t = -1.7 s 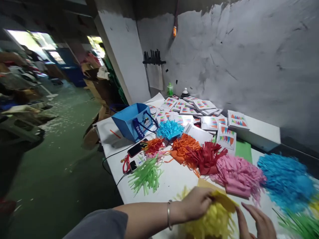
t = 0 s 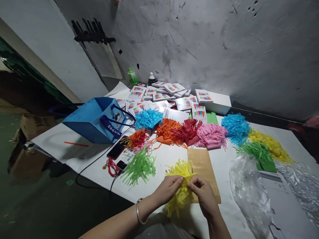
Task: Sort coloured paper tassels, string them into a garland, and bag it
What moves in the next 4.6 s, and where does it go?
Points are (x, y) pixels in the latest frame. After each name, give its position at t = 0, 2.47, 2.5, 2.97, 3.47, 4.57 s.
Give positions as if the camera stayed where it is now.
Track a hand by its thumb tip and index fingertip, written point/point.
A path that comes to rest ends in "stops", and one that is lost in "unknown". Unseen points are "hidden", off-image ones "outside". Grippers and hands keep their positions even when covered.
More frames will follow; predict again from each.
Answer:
stack of yellow fringed paper: (179, 186) (226, 146) stops
yellow paper tassel: hidden (226, 188) (224, 190) (201, 183) (190, 195) (174, 183)
left hand: (185, 178)/(179, 190) (225, 193)/(231, 183) (222, 191)/(227, 186) (194, 193)/(194, 181) unknown

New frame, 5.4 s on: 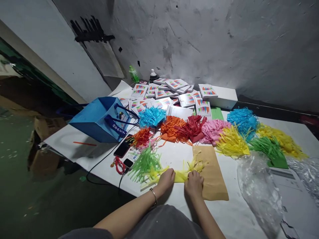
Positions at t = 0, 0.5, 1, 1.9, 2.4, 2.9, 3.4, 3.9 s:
yellow paper tassel: (180, 176) (180, 176) (178, 174) (178, 181) (176, 181) (179, 183) (177, 183) (180, 183)
left hand: (174, 173)/(174, 177) (173, 173)/(173, 177) (175, 183)/(178, 178) (172, 178)/(172, 177) (176, 184)/(174, 184) (174, 179)/(175, 180) (175, 184)/(177, 185) (175, 180)/(175, 182)
right hand: (189, 179)/(188, 177) (204, 182)/(203, 169) (182, 182)/(177, 179) (184, 180)/(183, 178) (180, 184)/(179, 186) (188, 183)/(185, 183) (180, 185)/(178, 185) (187, 184)/(185, 185)

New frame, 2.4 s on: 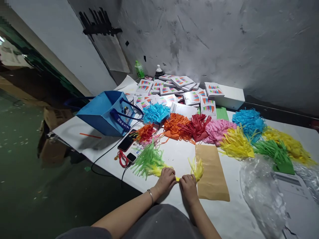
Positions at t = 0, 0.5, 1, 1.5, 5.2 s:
left hand: (177, 181)/(176, 181) (176, 176)/(177, 177) (177, 181)/(178, 183) (177, 177)/(177, 179) (256, 182)/(254, 178)
right hand: (182, 181)/(180, 183) (189, 181)/(187, 181) (181, 182)/(179, 183) (189, 182)/(187, 183) unknown

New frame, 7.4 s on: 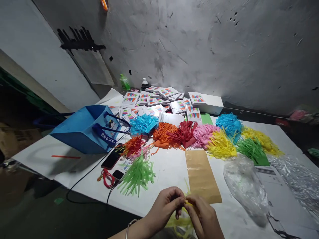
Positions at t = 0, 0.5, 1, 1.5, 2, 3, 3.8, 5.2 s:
yellow paper tassel: (183, 216) (181, 213) (178, 214) (178, 215) (179, 218) (174, 207) (148, 169) (146, 172)
left hand: (187, 200)/(184, 204) (181, 194)/(181, 199) (179, 198)/(178, 199) (180, 197)/(177, 201) (174, 207)/(177, 206) (168, 189)/(172, 192) (137, 156)/(141, 148) (134, 155)/(138, 154)
right hand: (188, 206)/(184, 209) (184, 203)/(180, 208) (181, 201)/(177, 205) (182, 203)/(179, 208) (182, 208)/(179, 211) (175, 199)/(174, 202) (150, 160)/(150, 158) (140, 141)/(141, 146)

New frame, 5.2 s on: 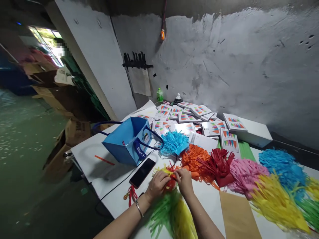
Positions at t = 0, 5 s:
right hand: (178, 168)/(176, 172) outside

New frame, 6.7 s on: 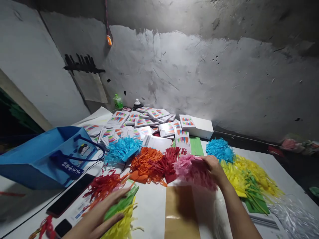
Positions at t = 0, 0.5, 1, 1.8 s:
stack of pink fringed paper: (194, 171) outside outside outside
green paper tassel: (121, 202) (108, 216) stops
left hand: (132, 212)/(138, 185) (166, 211)/(174, 211) outside outside
right hand: (204, 165)/(198, 160) (171, 223)/(169, 216) outside outside

